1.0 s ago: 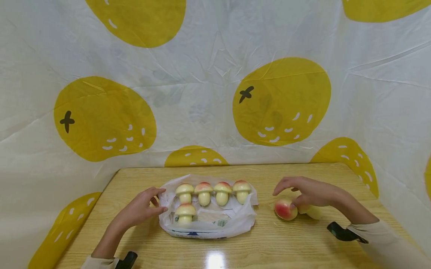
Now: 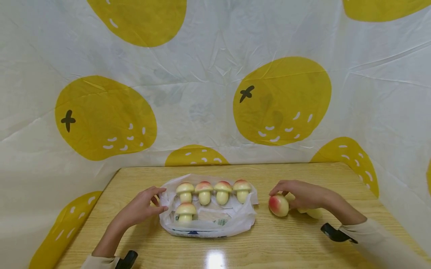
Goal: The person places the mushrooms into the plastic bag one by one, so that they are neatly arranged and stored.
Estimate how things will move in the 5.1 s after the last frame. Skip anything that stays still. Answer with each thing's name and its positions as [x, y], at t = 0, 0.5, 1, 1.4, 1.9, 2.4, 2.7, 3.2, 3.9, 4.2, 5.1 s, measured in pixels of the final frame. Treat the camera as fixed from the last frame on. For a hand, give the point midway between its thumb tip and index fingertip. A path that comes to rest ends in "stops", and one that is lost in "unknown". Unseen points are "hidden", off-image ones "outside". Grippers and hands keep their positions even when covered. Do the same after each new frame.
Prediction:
cream toy mushroom with red-tipped cap: [281, 205] [277, 204] [277, 203] [277, 202] [275, 200] [271, 192] [267, 186] [254, 181] [238, 182] [232, 183] [218, 190]
right hand: [283, 203] [280, 201] [278, 202] [277, 201] [275, 198] [273, 189] [270, 183] [258, 178] [241, 179] [235, 179] [220, 188]

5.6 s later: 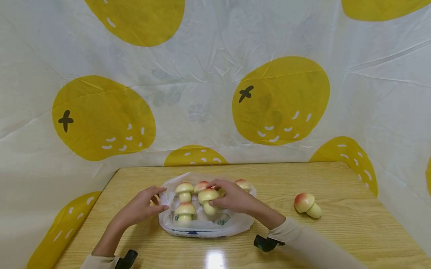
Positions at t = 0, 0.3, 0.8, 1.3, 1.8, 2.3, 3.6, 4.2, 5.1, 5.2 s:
cream toy mushroom with red-tipped cap: [209, 200] [207, 206] [205, 211] stops
right hand: [211, 198] [208, 204] [207, 210] [210, 209] [210, 211] [219, 205] [270, 193] [291, 194] [311, 202] [311, 203]

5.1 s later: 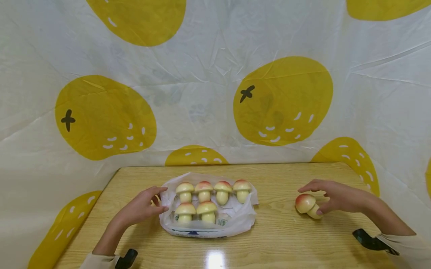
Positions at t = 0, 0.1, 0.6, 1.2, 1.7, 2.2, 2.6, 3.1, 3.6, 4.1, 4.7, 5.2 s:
cream toy mushroom with red-tipped cap: [308, 206] [308, 206] [308, 206] [304, 205] [295, 199] [276, 188] [256, 185] [237, 191] [228, 201] [227, 206] [227, 209] [226, 210]
right hand: [312, 203] [313, 205] [310, 205] [305, 203] [295, 196] [278, 187] [258, 184] [237, 190] [228, 199] [228, 204] [228, 204] [230, 207]

